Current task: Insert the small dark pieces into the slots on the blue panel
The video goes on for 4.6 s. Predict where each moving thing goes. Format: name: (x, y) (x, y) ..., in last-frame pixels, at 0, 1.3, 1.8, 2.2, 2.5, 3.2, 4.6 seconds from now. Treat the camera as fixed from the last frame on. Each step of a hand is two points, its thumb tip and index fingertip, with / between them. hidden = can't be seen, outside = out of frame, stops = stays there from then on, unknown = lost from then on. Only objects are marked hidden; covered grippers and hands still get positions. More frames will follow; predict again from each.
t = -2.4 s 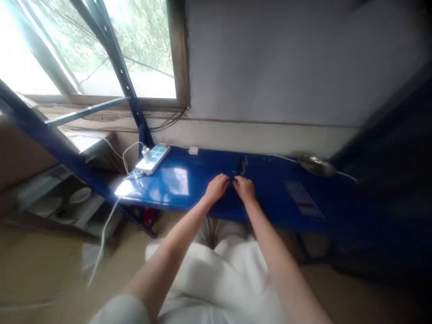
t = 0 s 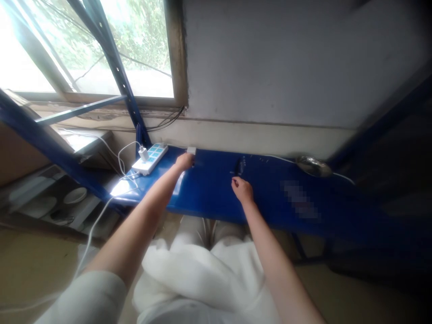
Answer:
small dark piece: hidden (237, 172) (234, 174) (217, 173) (215, 175) (215, 174) (219, 177)
small clear tube cap: hidden hidden (237, 175) (233, 172) (231, 174) (228, 174) (228, 178)
left hand: (193, 162)/(193, 161) (235, 178)/(240, 169) (232, 174)/(234, 174) (215, 175)/(214, 174) (214, 175)/(212, 175) (214, 175)/(212, 175) (218, 178)/(218, 176)
right hand: (234, 181)/(231, 179) (240, 181)/(239, 175) (239, 181)/(235, 175) (236, 179)/(234, 179) (235, 179)/(236, 177) (234, 179)/(234, 181) (232, 179)/(229, 179)

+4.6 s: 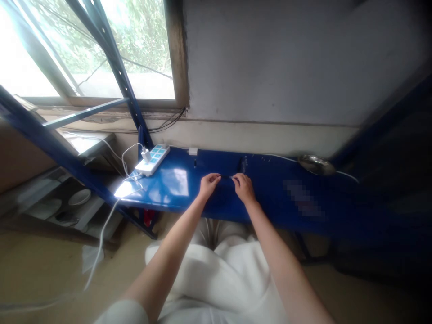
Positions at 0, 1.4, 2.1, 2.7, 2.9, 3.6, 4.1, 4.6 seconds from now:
small dark piece: (221, 177) (224, 179) (202, 163) stops
small clear tube cap: (230, 177) (229, 179) (204, 166) (200, 167) (200, 167) hidden hidden hidden
left hand: (221, 178)/(220, 176) (225, 180)/(224, 178) (204, 159)/(204, 158) (199, 162)/(200, 161) stops

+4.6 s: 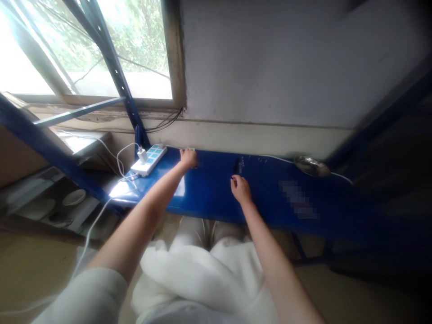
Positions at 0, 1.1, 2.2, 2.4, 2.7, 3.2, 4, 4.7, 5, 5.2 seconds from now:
small dark piece: hidden (235, 169) (213, 175) (213, 174) (211, 175) (212, 175) (215, 175) (218, 178) stops
small clear tube cap: hidden hidden (241, 169) (240, 170) (233, 168) (223, 173) (222, 175) (222, 178) stops
left hand: (197, 162)/(196, 160) (234, 174)/(235, 169) (212, 175)/(209, 176) (211, 174)/(209, 175) (209, 174)/(208, 175) (209, 174)/(208, 175) (215, 176)/(214, 174) (218, 179)/(216, 178) stops
right hand: (232, 180)/(231, 178) (241, 180)/(239, 177) (234, 176)/(237, 172) (234, 176)/(237, 173) (236, 175)/(234, 175) (229, 178)/(226, 177) (228, 178)/(223, 175) stops

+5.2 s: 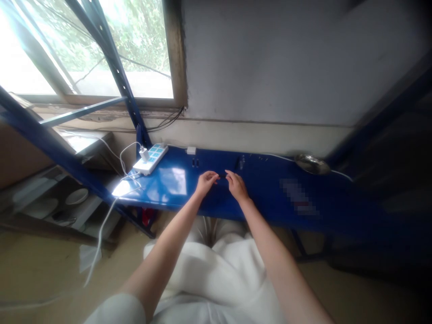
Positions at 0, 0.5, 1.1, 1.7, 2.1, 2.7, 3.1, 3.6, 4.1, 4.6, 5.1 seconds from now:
small dark piece: (219, 176) (221, 170) (204, 163) stops
small dark piece: hidden hidden hidden hidden hidden hidden hidden (237, 166) (231, 169) (214, 170) (215, 174)
small clear tube cap: (223, 176) (224, 172) (204, 166) hidden hidden hidden (202, 166) stops
left hand: (218, 175)/(217, 176) (221, 171)/(221, 171) (202, 161)/(204, 162) (201, 160)/(203, 161) (201, 161)/(203, 162) (203, 156)/(205, 157) (227, 174)/(232, 161) (236, 173)/(240, 163) (230, 171)/(229, 170) (214, 174)/(211, 173) (214, 174)/(212, 175)
right hand: (228, 177)/(224, 171) (229, 176)/(226, 170) (229, 176)/(228, 169) (229, 176)/(229, 170) (230, 176)/(229, 170) (230, 175)/(230, 170) (243, 174)/(240, 170) (245, 174)/(243, 171) (241, 177)/(239, 173) (235, 174)/(238, 169) (235, 172)/(238, 168)

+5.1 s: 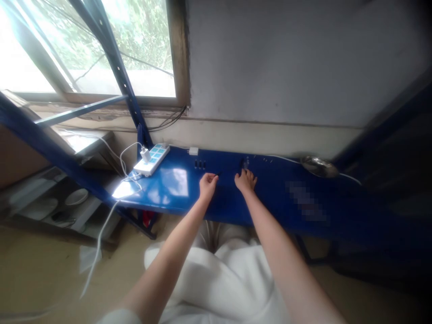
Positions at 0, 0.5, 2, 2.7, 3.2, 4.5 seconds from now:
small dark piece: (218, 176) (218, 175) (220, 176) (230, 178) (214, 163) (208, 165)
small clear tube cap: (244, 167) (235, 166) (225, 175) (234, 178) (215, 167) (208, 168)
left hand: (217, 176)/(215, 177) (217, 177)/(215, 176) (219, 178)/(220, 172) (229, 177)/(227, 178) (213, 161)/(214, 161) (208, 162)/(208, 162)
right hand: (238, 174)/(241, 170) (237, 173)/(235, 175) (230, 177)/(226, 176) (238, 174)/(235, 171) stops

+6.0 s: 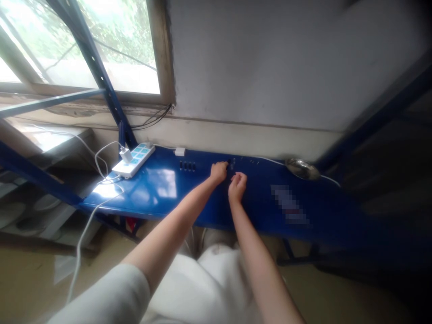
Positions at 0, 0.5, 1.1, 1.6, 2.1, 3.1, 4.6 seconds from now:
small dark piece: (228, 166) (220, 169) (188, 176) (189, 170) (195, 165) (199, 168) (200, 165)
small clear tube cap: hidden (232, 166) (232, 166) (232, 166) (221, 163) (212, 166) (200, 169)
left hand: (226, 170)/(228, 166) (218, 172)/(219, 171) (187, 177)/(187, 176) (187, 173)/(186, 172) (193, 165)/(193, 163) (197, 165)/(197, 163) (197, 165)/(200, 166)
right hand: (238, 175)/(236, 174) (233, 178)/(230, 174) (225, 173)/(229, 169) (226, 172)/(230, 168) (228, 167)/(227, 166) (220, 167)/(222, 168) (236, 180)/(237, 178)

